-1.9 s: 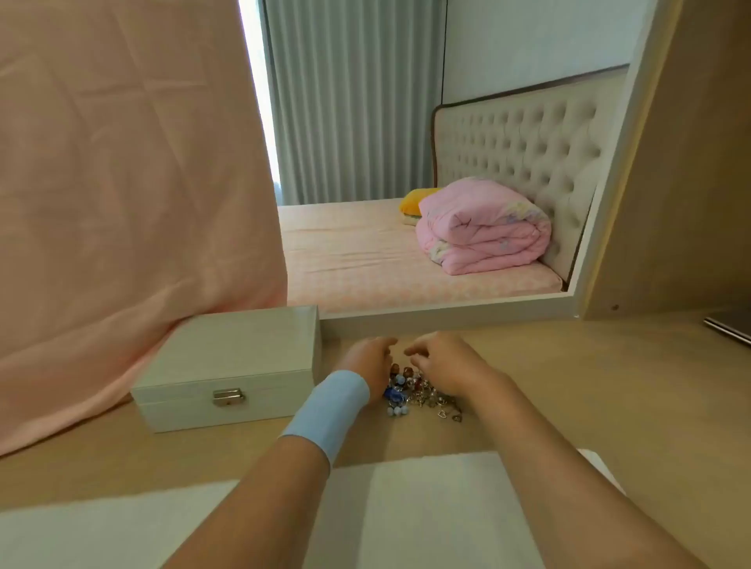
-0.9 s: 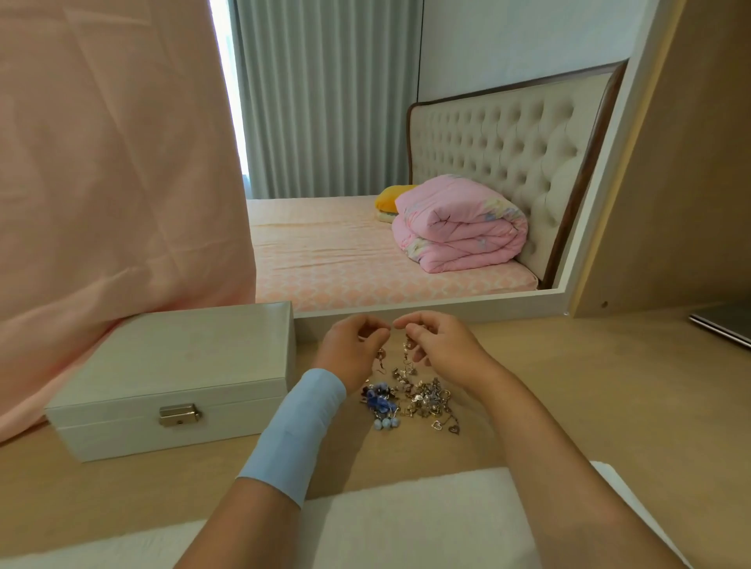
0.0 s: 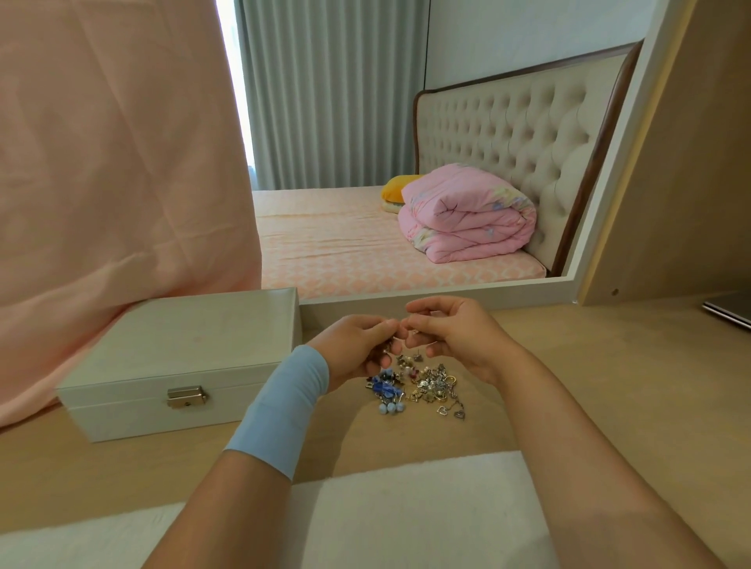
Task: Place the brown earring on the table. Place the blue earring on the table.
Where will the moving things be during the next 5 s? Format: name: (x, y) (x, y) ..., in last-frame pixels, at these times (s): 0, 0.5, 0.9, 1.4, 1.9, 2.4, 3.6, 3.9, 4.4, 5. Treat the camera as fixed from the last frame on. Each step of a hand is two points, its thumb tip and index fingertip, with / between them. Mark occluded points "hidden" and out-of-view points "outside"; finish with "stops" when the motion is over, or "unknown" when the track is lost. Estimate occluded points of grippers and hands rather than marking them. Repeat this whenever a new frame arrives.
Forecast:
brown bead earring: (385, 357) (339, 392) (171, 482) (125, 468) (110, 479) (74, 478) (52, 469) stops
brown bead earring: (407, 334) (377, 338) (231, 430) (158, 459) (144, 467) (104, 456) (77, 464) stops
blue dangling earring: (383, 384) (383, 384) (383, 384) (383, 384) (383, 384) (383, 384) (383, 384) (383, 384) (380, 377) (370, 375)
left hand: (396, 325)/(408, 340) (355, 363)/(365, 364) (190, 455)/(189, 457) (98, 446)/(136, 423) (99, 470)/(125, 438) (67, 465)/(77, 446) (349, 384)/(369, 378) (367, 379)/(381, 367) (378, 356)/(384, 338) (361, 360)/(367, 371)
right hand: (406, 322)/(406, 310) (369, 312)/(357, 312) (218, 444)/(223, 422) (143, 465)/(147, 436) (134, 472)/(131, 447) (102, 458)/(110, 453) (390, 367)/(375, 363) (386, 365)/(380, 362) (385, 345)/(382, 349) (378, 389)/(385, 391)

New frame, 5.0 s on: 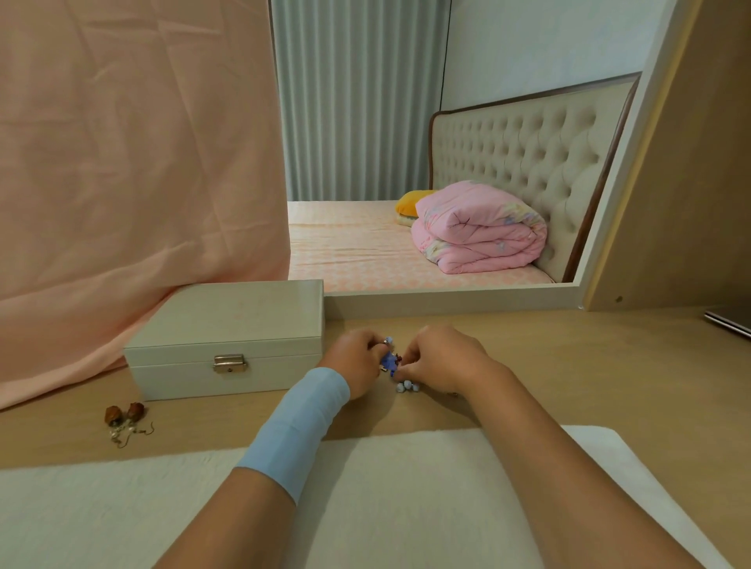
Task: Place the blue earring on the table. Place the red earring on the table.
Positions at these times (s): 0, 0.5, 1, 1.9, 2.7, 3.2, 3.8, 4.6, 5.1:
blue dangling earring: (388, 358) (365, 367) (256, 425) (217, 428) (196, 427) (183, 426) stops
blue dangling earring: (406, 384) (391, 358) (299, 402) (241, 418) (215, 421) stops
red earring with pearl: hidden hidden hidden hidden hidden (394, 361) (398, 360) (400, 322) (399, 331)
red earring with pearl: hidden hidden hidden hidden hidden (417, 351) (422, 353) (431, 322) (417, 327)
left hand: (381, 343)/(386, 354) (364, 358)/(363, 368) (260, 404)/(258, 406) (190, 417)/(224, 408) (213, 388)/(228, 379) (376, 353)/(397, 352) (395, 357)/(399, 355) (396, 313)/(401, 315) (388, 313)/(398, 314)
right hand: (396, 370)/(402, 373) (385, 351)/(386, 352) (300, 397)/(293, 382) (247, 418)/(247, 411) (242, 394)/(238, 391) (427, 347)/(417, 350) (422, 357)/(424, 356) (431, 324)/(430, 320) (417, 321)/(412, 319)

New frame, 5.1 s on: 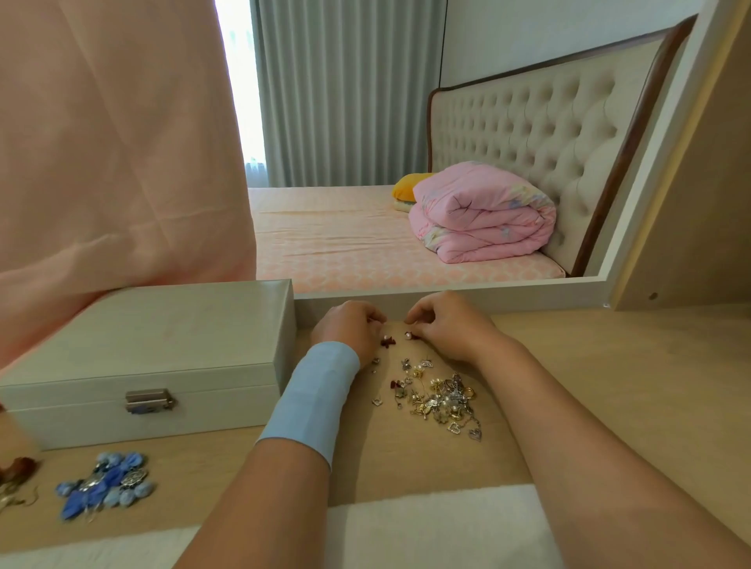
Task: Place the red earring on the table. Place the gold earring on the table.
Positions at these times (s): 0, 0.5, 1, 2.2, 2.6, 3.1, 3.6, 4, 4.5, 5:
small metal stud earring: (375, 363) (375, 363) (374, 369) (358, 407) (292, 469) (284, 468) (231, 458) (229, 463) (226, 469) (226, 469)
small metal stud earring: hidden hidden hidden (376, 411) (318, 466) (307, 470) (239, 461) (236, 463) stops
left hand: (373, 319)/(385, 319) (379, 321)/(385, 316) (388, 348)/(389, 349) (351, 408)/(356, 412) (287, 465)/(288, 480) (280, 468)/(286, 468) (213, 455)/(233, 439) (272, 426)/(294, 412) (418, 402)/(422, 408) (406, 396)/(411, 407)
right hand: (409, 328)/(403, 326) (399, 330)/(399, 328) (406, 344)/(397, 343) (384, 413)/(373, 411) (321, 459)/(309, 456) (305, 464)/(302, 463) (237, 462)/(235, 460) (363, 404)/(355, 407) (441, 400)/(424, 406) (436, 417)/(427, 408)

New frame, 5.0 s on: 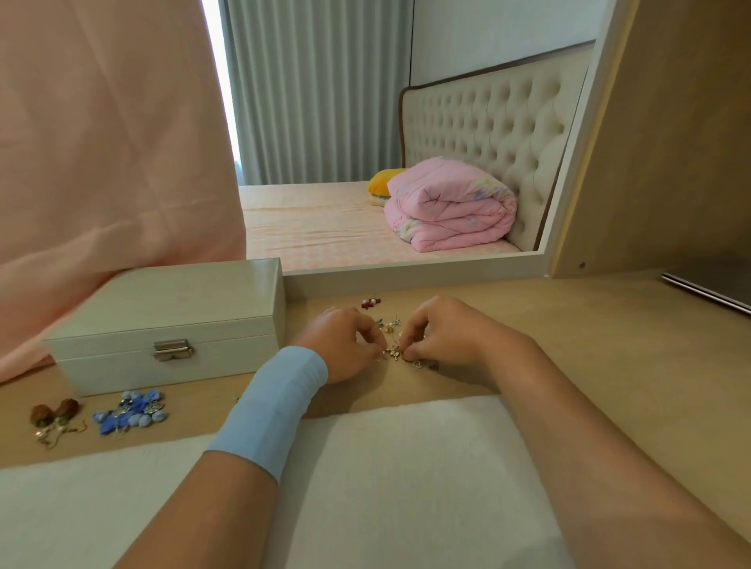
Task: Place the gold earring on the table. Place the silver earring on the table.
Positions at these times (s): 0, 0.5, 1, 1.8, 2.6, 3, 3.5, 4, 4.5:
small gold earring: (386, 351) (375, 326) (372, 300) (354, 288) (409, 302) (402, 301) (394, 299) (386, 298) (386, 298)
small gold earring: (401, 353) (396, 323) (396, 296) (380, 298) (415, 304) (408, 302) (400, 300) (393, 298) (393, 298)
silver crystal stud earring: hidden hidden hidden hidden hidden (397, 322) (397, 322) (394, 320) (375, 273)
left hand: (379, 341)/(383, 348) (374, 324)/(385, 316) (367, 296)/(369, 294) (352, 284)/(356, 283) (409, 302)/(411, 302) (353, 285)/(375, 278) (352, 291)/(363, 293) (376, 293)/(387, 287) (371, 280)/(370, 267)
right hand: (403, 356)/(396, 349) (396, 322)/(399, 323) (397, 292)/(390, 287) (380, 297)/(382, 294) (416, 301)/(410, 297) (401, 312)/(396, 303) (384, 300)/(378, 296) (394, 317)/(389, 312) (380, 280)/(376, 278)

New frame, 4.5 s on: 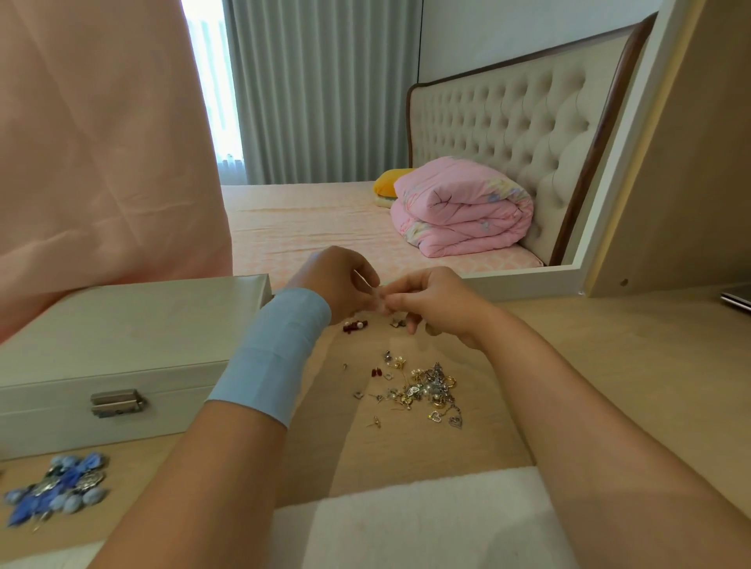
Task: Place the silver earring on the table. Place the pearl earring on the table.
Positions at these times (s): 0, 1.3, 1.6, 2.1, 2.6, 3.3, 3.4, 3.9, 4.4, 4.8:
silver crystal stud earring: (381, 294) (416, 338) stops
small silver heart earring: (388, 377) (388, 377) (388, 377) (388, 356) (440, 333) (442, 331) (442, 331) (445, 332) hidden hidden
left hand: (377, 303)/(376, 288) (375, 325)/(380, 318) (360, 350)/(371, 345) (363, 388)/(364, 385) (369, 372)/(367, 373) (418, 272)/(419, 281) (421, 288)/(420, 288) (445, 360)/(447, 363) (413, 324)/(425, 328) (393, 307)/(405, 313)
right hand: (388, 303)/(383, 300) (419, 341)/(411, 334) (390, 346)/(385, 338) (385, 356)/(389, 355) (438, 332)/(438, 332) (416, 294)/(420, 285) (421, 303)/(428, 296) (446, 332)/(441, 321) (440, 368)/(432, 359) (430, 358)/(434, 356)

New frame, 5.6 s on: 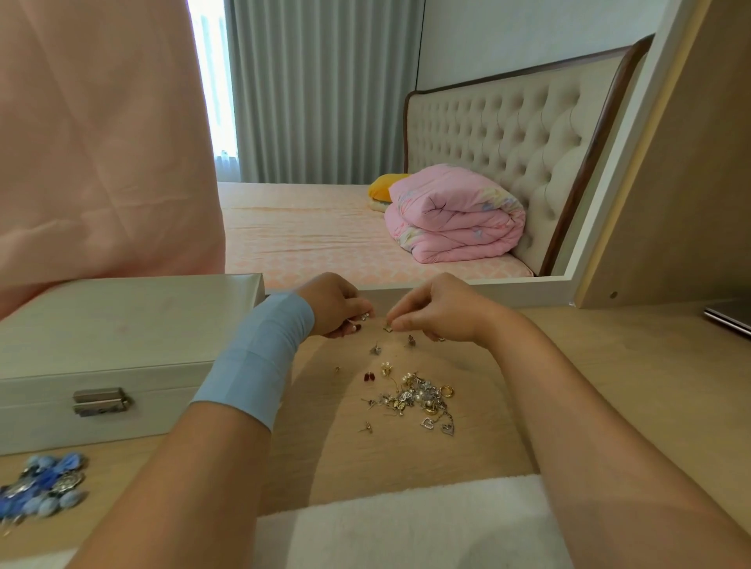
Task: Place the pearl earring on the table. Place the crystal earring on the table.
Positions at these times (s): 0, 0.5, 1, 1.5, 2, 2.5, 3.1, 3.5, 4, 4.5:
gold hoop earring: (447, 392) (447, 392) (447, 392) (447, 392) hidden hidden hidden (440, 408) (437, 409) (454, 354)
left hand: (365, 303)/(370, 317) (413, 289)/(404, 289) (413, 333)/(422, 331) (397, 348)/(397, 352) (401, 342)/(413, 338) (427, 359)/(423, 337) (399, 320)/(398, 312) (406, 324)/(410, 318) (419, 328)/(427, 325) (409, 339)/(413, 342)
right hand: (395, 328)/(389, 323) (414, 301)/(410, 295) (433, 310)/(432, 310) (419, 318)/(417, 316) (448, 394)/(438, 381) (421, 365)/(423, 349) (426, 379)/(413, 366) (439, 415)/(426, 402) (430, 411)/(431, 397) (456, 350)/(450, 354)

